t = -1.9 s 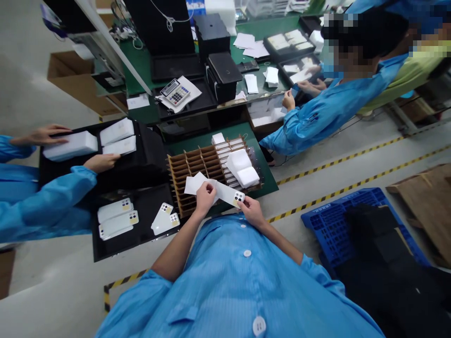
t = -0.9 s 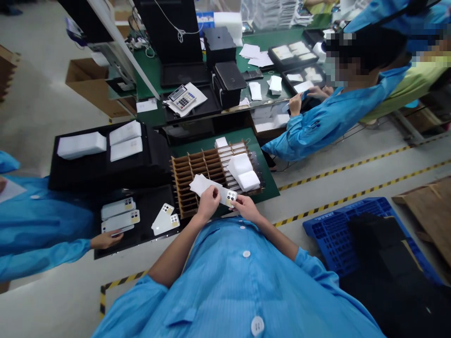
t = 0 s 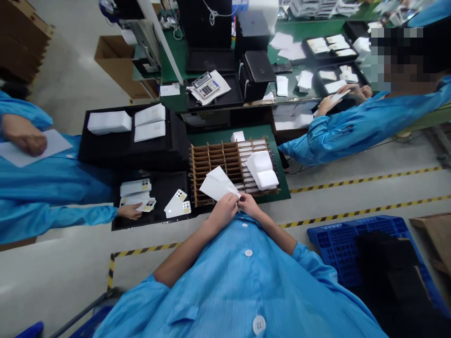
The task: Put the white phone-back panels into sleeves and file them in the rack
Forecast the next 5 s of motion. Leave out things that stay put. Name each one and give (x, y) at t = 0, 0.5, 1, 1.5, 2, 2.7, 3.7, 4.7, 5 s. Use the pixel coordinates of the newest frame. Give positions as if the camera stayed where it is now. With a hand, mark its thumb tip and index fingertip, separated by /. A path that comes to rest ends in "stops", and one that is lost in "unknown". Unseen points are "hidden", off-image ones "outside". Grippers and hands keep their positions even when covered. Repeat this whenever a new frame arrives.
white phone-back panel: (179, 209) (179, 209) (179, 209) (179, 213) (177, 217) (305, 193) (301, 190) (296, 190) (295, 195)
left hand: (235, 204)/(239, 206) (205, 197)/(206, 197) (181, 216)/(183, 210) (180, 215)/(183, 207) (180, 209)/(183, 212) (267, 183)/(266, 183) (267, 179)/(263, 180) (266, 175)/(264, 179) (269, 177)/(265, 183)
right hand: (233, 201)/(235, 201) (228, 200)/(230, 199) (238, 197)/(241, 200) (258, 189)/(259, 191) (217, 213)/(215, 207) (315, 204)/(311, 203) (308, 202)/(302, 201) (298, 202)/(291, 202) (296, 204)/(290, 204)

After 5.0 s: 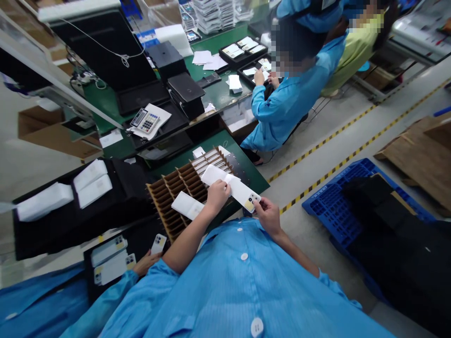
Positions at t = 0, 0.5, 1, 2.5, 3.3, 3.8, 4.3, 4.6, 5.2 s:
white paper sleeve: (214, 177) (214, 176) (203, 175) (187, 211) stops
white phone-back panel: hidden hidden hidden hidden (90, 282) (90, 282) (96, 281) (131, 261) (129, 266)
white phone-back panel: hidden hidden hidden hidden (101, 281) (101, 281) (114, 275) (152, 257) (155, 264)
left hand: (228, 184)/(228, 191) (227, 189)/(227, 192) (220, 186)/(221, 190) (194, 239)/(198, 241) (150, 251)/(151, 250) unknown
right hand: (253, 200)/(252, 201) (253, 198)/(252, 202) (249, 200)/(247, 201) (197, 216)/(202, 212) (222, 226)/(229, 219) (213, 234)/(223, 227) (204, 236)/(212, 229) (173, 252)/(176, 247) (161, 251)/(169, 248)

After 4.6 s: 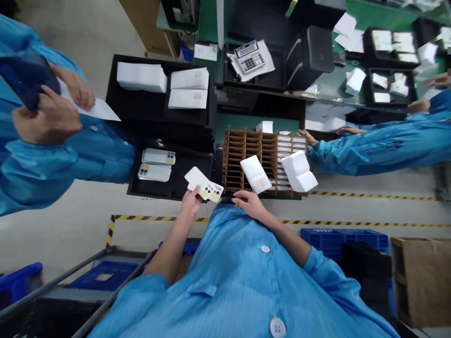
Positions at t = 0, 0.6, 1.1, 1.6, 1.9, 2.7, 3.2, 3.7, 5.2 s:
white phone-back panel: (202, 183) (224, 192) (270, 201) (335, 202) (371, 208) (379, 205) (375, 208) (367, 210) (377, 211)
white phone-back panel: (207, 190) (216, 199) (190, 183) stops
left hand: (200, 185)/(197, 183) (217, 197)/(213, 195) (185, 187)/(178, 188) (285, 171)/(286, 171) (310, 186)/(304, 184) (303, 182)/(301, 183) (308, 183)/(304, 183) (307, 187)/(304, 183) (307, 179)/(307, 182)
right hand: (233, 200)/(233, 197) (227, 193)/(229, 194) (268, 206)/(267, 196) (326, 215)/(323, 210) (357, 215)/(352, 213) (347, 208)/(337, 204) (340, 209)/(332, 205) (334, 210)/(329, 207) (332, 209)/(328, 204)

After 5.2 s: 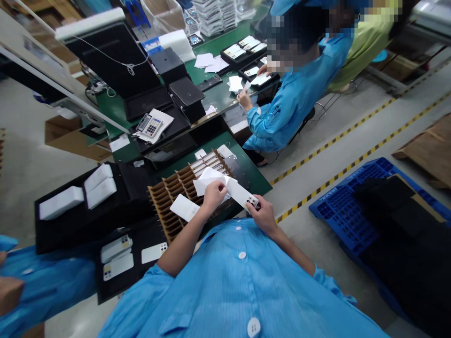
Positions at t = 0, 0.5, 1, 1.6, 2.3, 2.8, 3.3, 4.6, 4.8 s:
white phone-back panel: (243, 196) (241, 198) (234, 197) hidden hidden hidden hidden hidden hidden
white phone-back panel: (154, 253) (154, 253) (154, 253) (154, 253) (154, 253) (143, 256) (128, 260) (252, 191) (249, 195)
white paper sleeve: (206, 186) (212, 178) (218, 187) (195, 215) (187, 211) stops
left hand: (224, 188)/(225, 191) (226, 191)/(227, 193) (235, 206)/(232, 210) (210, 229)/(213, 230) (159, 242)/(154, 242) unknown
right hand: (248, 204)/(248, 199) (245, 203)/(244, 199) (236, 209)/(235, 202) (214, 222)/(214, 216) (204, 219)/(205, 215) (199, 232)/(201, 227) (199, 233)/(199, 230) (255, 198)/(256, 200) (252, 201)/(253, 201)

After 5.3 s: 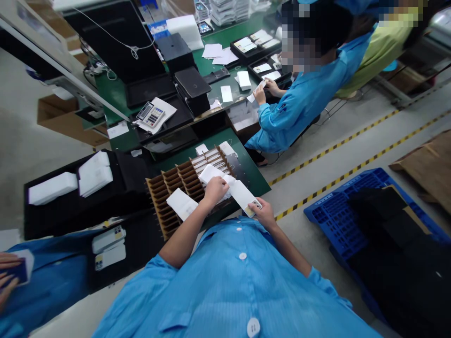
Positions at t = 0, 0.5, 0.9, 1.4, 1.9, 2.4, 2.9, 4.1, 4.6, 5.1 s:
white phone-back panel: (245, 198) (243, 199) (243, 202) (239, 197) (236, 198) (236, 192) hidden hidden hidden hidden
white paper sleeve: (212, 177) (213, 177) (214, 177) (214, 176) (213, 173) (217, 178) (206, 186) (212, 210) (198, 223) (183, 211)
left hand: (225, 185)/(227, 188) (229, 193)/(230, 185) (230, 194)/(231, 190) (228, 190)/(231, 186) (228, 183)/(230, 182) (236, 199)/(240, 193) (225, 201)/(236, 192) (213, 220)/(211, 197) (197, 236)/(175, 219) (165, 248)/(170, 242)
right hand: (248, 204)/(248, 203) (247, 205)/(246, 203) (246, 206)/(245, 204) (239, 204)/(237, 197) (237, 207)/(236, 196) (232, 202)/(235, 192) (226, 202)/(228, 191) (218, 212)/(220, 202) (209, 219)/(208, 209) (191, 213)/(202, 207)

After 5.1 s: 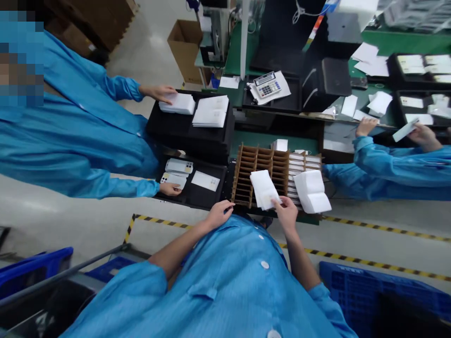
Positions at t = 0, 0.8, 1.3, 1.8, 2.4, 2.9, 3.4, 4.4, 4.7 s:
white phone-back panel: (173, 180) (173, 180) (174, 181) (191, 193) (229, 209) (244, 210) (262, 211) (349, 235) (347, 234)
right hand: (273, 198)/(277, 198) (259, 221)/(263, 218) (255, 225)/(259, 222) (249, 219)/(251, 215) (239, 213)/(241, 202) (264, 216)/(266, 211) (283, 223)/(280, 218) (352, 247)/(339, 241) (350, 247)/(337, 240)

